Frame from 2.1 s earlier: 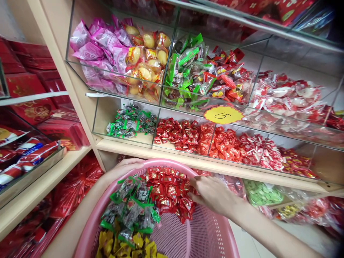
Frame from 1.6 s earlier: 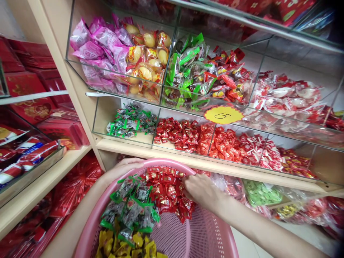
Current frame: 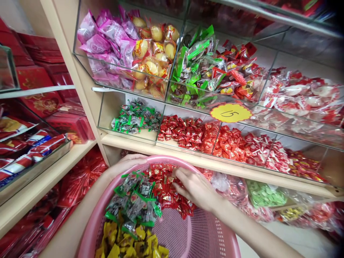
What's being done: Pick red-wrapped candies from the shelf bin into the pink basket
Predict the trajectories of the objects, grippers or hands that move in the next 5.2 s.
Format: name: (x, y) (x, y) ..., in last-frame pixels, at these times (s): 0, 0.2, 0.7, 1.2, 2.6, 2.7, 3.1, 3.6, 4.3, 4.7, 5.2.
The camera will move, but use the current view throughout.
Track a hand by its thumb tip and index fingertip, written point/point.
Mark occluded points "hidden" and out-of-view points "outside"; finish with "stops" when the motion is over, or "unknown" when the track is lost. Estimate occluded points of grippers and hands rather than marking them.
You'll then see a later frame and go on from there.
pink plastic basket: (160, 212) (161, 212) (161, 212) (159, 207) (162, 209) (161, 208) (162, 210) (162, 209) (159, 209) (160, 201) (160, 195)
right hand: (178, 183)/(175, 181) (180, 189)/(178, 189) (177, 187)/(176, 188) (173, 183)/(176, 183) (191, 127)/(189, 122) (192, 128)/(190, 122) (174, 177)/(167, 174) (165, 184)/(164, 188) (161, 184)/(160, 185) (166, 169)/(169, 168) (185, 135)/(185, 133)

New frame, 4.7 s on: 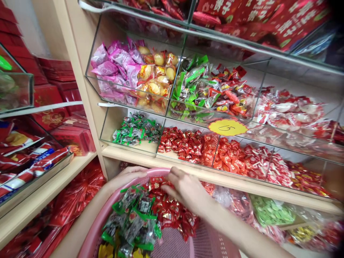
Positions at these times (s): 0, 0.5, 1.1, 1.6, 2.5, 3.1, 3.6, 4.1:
pink plastic basket: (160, 219) (161, 212) (159, 221) (162, 223) (161, 222) (161, 227) (162, 223) (159, 224)
red-wrapped candy: hidden (186, 144) (179, 171) hidden hidden hidden hidden hidden
red-wrapped candy: hidden hidden hidden hidden hidden (184, 148) (185, 148) (207, 183)
right hand: (167, 183)/(170, 182) (185, 147)/(186, 145) (186, 173)/(184, 171) (166, 195)/(168, 192) (183, 152)/(185, 151) (180, 152)/(184, 150) (183, 150)/(185, 149) (207, 183)/(205, 181)

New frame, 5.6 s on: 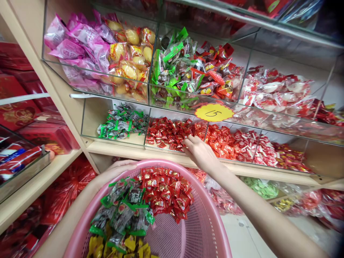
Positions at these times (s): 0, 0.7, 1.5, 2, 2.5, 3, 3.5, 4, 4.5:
right hand: (186, 148)/(184, 149) (180, 137)/(178, 135) (193, 197)/(187, 192) (192, 201)/(190, 205) (186, 197)/(187, 199) (183, 196)/(188, 197) (178, 144)/(182, 141) (178, 145)/(181, 141) (173, 147)/(173, 144)

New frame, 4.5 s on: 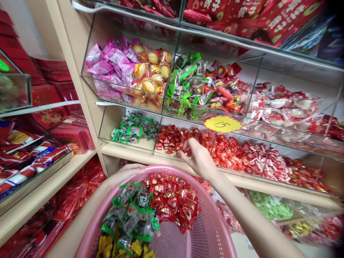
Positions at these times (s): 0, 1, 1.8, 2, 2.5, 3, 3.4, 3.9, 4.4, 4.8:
pink plastic basket: (157, 217) (159, 213) (158, 207) (159, 205) (159, 207) (159, 209) stops
red-wrapped candy: hidden hidden (170, 149) (169, 150) (171, 156) (169, 182) hidden hidden hidden hidden
right hand: (183, 154)/(182, 151) (162, 185)/(161, 182) (173, 154)/(166, 153) (172, 154)/(166, 154) (173, 161)/(171, 157) (171, 184)/(168, 183) (172, 172)/(169, 169) (184, 155)/(175, 155) unknown

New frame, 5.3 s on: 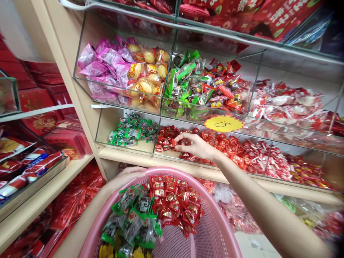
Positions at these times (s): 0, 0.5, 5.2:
pink plastic basket: (161, 218) (160, 220) (220, 213)
red-wrapped candy: (174, 143) (183, 191) hidden
left hand: (146, 174)/(150, 171) (146, 174)/(149, 172) (194, 175)/(201, 181)
right hand: (177, 150)/(175, 146) (185, 193)/(185, 192) unknown

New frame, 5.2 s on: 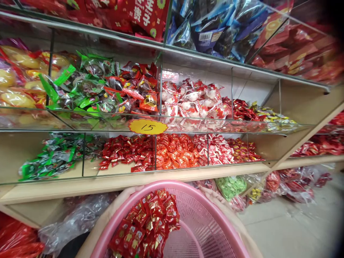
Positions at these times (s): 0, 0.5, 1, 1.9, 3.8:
pink plastic basket: (170, 225) (167, 223) (166, 231) (167, 244) (166, 254)

